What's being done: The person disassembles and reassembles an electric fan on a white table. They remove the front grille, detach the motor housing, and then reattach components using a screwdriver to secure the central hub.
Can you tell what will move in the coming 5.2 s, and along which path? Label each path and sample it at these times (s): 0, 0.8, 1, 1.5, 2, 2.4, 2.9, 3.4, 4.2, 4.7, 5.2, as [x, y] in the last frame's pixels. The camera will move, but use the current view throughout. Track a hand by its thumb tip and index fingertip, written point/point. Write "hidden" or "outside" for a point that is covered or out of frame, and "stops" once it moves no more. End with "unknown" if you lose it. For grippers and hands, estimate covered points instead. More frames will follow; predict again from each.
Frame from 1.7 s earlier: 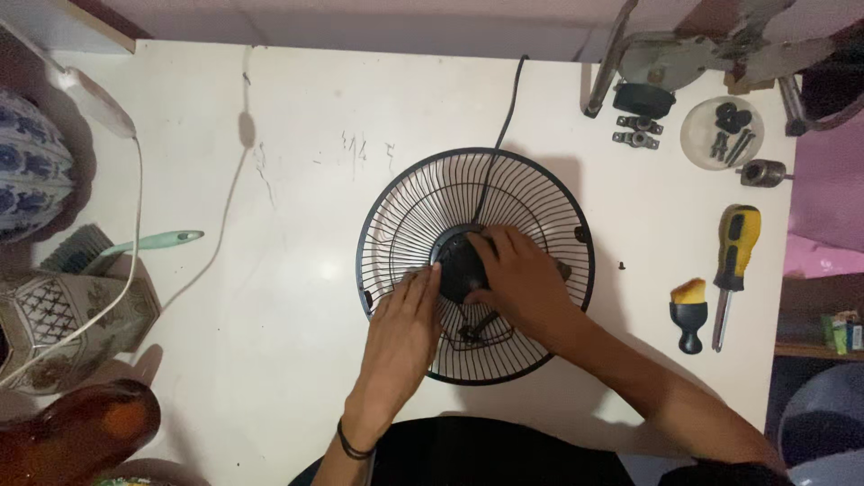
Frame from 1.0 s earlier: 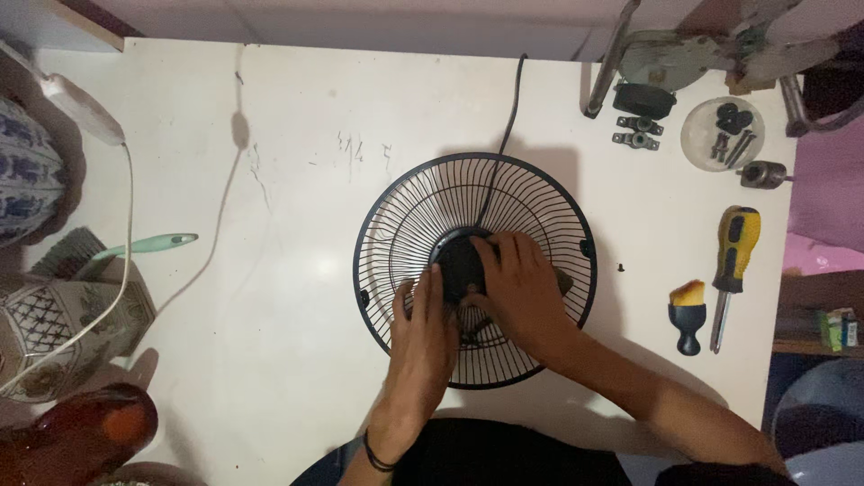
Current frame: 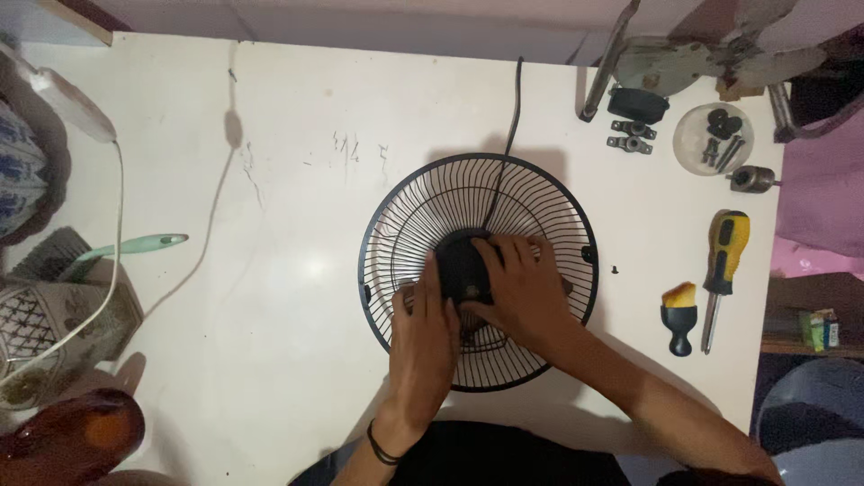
small black screw: [614, 270] [614, 270] [614, 270] [614, 270] [614, 270] [614, 270] [614, 270] [614, 270] [623, 276] [634, 281] [622, 279]
left hand: [449, 306]/[432, 263] [452, 327]/[447, 268] [452, 325]/[445, 268] [434, 310]/[436, 262] [372, 272]/[384, 215] [378, 258]/[385, 215] [379, 262]/[394, 215] [551, 323]/[582, 286] [630, 294]/[641, 275] [618, 301]/[641, 279] [602, 303]/[642, 286]
right hand: [465, 312]/[483, 242] [470, 309]/[477, 243] [474, 310]/[475, 245] [472, 313]/[474, 246] [470, 313]/[473, 246] [468, 312]/[473, 245] [472, 315]/[472, 250] [650, 283]/[648, 269] [653, 286]/[656, 281] [667, 292]/[669, 285] [660, 301]/[662, 283]

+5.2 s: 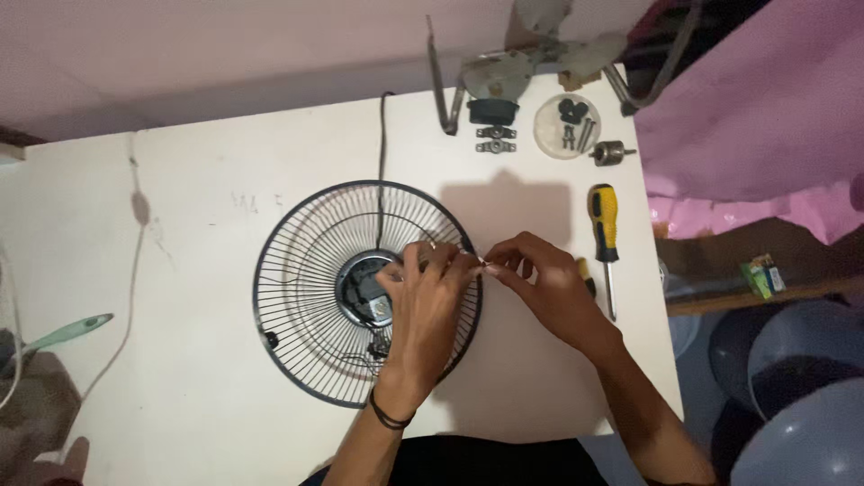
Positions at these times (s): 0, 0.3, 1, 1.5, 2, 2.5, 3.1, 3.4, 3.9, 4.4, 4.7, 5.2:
left hand: [445, 287]/[474, 264] [400, 290]/[402, 271] [277, 303]/[284, 277] [279, 320]/[291, 294] [278, 310]/[288, 288] [281, 303]/[295, 287] [287, 300]/[302, 281] [284, 296]/[296, 275] [415, 303]/[422, 281] [606, 316]/[609, 301] [637, 282]/[644, 260] [640, 256]/[640, 221]
right hand: [488, 273]/[490, 257] [421, 283]/[423, 266] [307, 289]/[314, 277] [307, 277]/[307, 272] [308, 277]/[307, 271] [312, 269]/[312, 270] [316, 270]/[315, 272] [301, 269]/[307, 267] [435, 298]/[448, 282] [664, 269]/[668, 254] [656, 258]/[672, 242] [647, 237]/[659, 224]

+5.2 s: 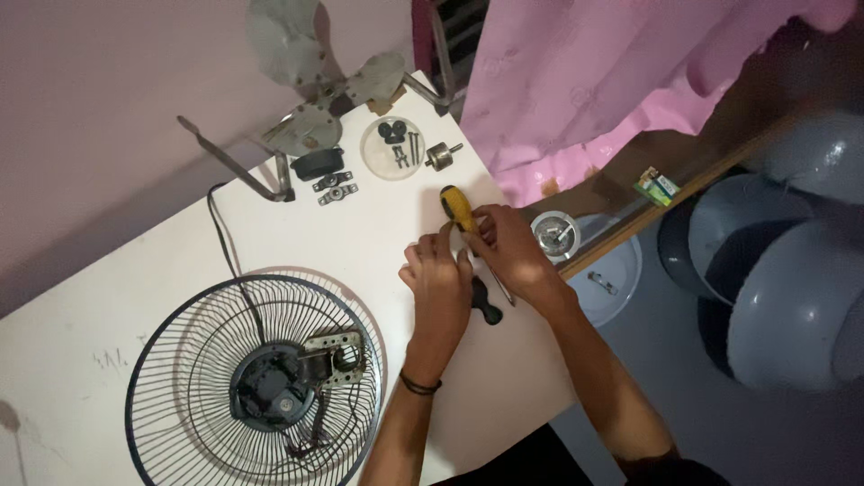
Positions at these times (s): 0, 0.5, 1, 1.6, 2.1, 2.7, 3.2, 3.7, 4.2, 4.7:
yellow and black screwdriver: [470, 234] [469, 228] [445, 220] [305, 300] [217, 354] [209, 360] [203, 353] [215, 342] stops
left hand: [465, 255]/[449, 225] [472, 257]/[456, 222] [444, 302]/[433, 282] [209, 451]/[199, 430] outside/[144, 476] outside/[151, 478] outside [158, 466]/[166, 450] stops
right hand: [466, 234]/[475, 215] [471, 233]/[479, 207] [426, 236]/[428, 207] [206, 400]/[205, 347] [104, 470]/[58, 428] [97, 473]/[49, 430] [81, 471]/[39, 431] [100, 450]/[66, 406] [105, 445]/[71, 408] [104, 454]/[65, 418]

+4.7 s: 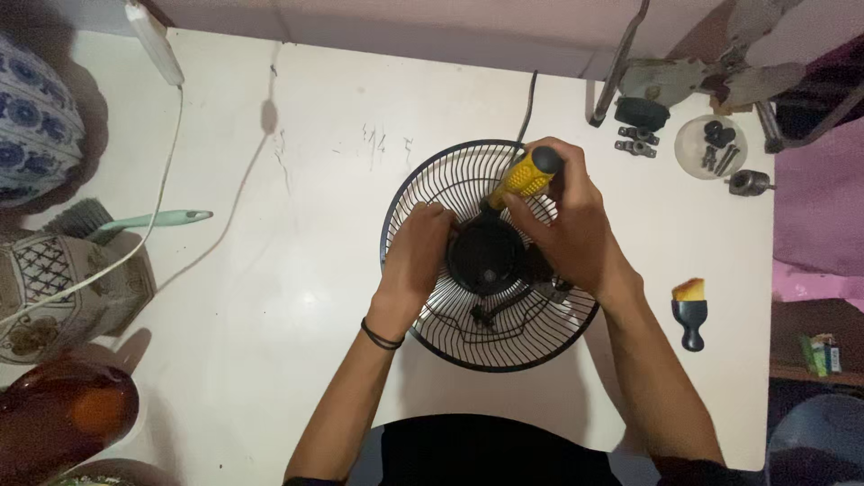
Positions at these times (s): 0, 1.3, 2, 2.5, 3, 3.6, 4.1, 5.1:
yellow and black screwdriver: [510, 190] [514, 188] [516, 186] [498, 196] [490, 199] [491, 205] stops
left hand: [443, 235]/[452, 227] [437, 237]/[449, 226] [437, 239]/[452, 227] [439, 242]/[451, 231] [432, 231]/[453, 214] [478, 236]/[477, 193] [468, 241]/[481, 192] [472, 235]/[480, 192]
right hand: [508, 197]/[530, 149] [509, 197]/[534, 148] [512, 193]/[537, 148] [489, 213]/[505, 154] [477, 218]/[479, 168] [480, 223]/[516, 178] [484, 243]/[482, 189] [496, 240]/[474, 188]

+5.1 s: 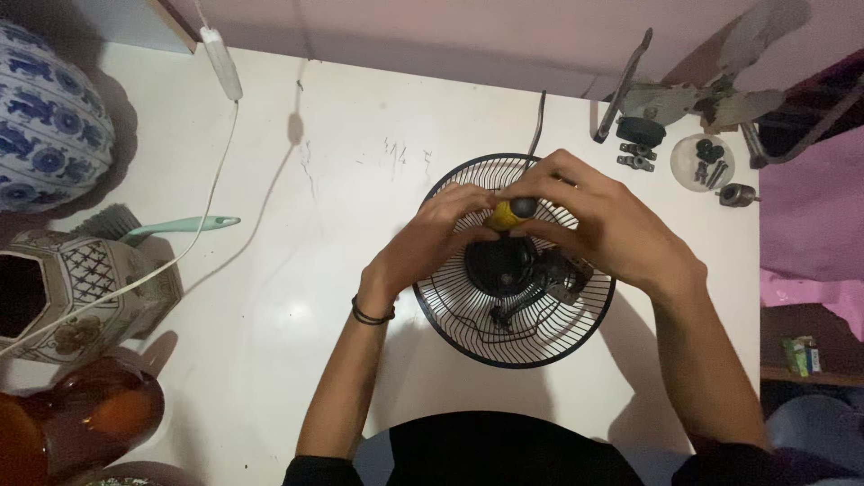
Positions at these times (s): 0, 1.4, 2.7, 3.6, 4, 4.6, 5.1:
left hand: [492, 241]/[500, 201] [496, 241]/[501, 208] [490, 242]/[499, 205] [487, 243]/[492, 208] [490, 247]/[490, 215] stops
right hand: [519, 244]/[500, 196] [512, 248]/[509, 175] [515, 250]/[489, 199] [509, 252]/[487, 199] [499, 253]/[503, 198] [507, 251]/[489, 201] [516, 245]/[492, 197]

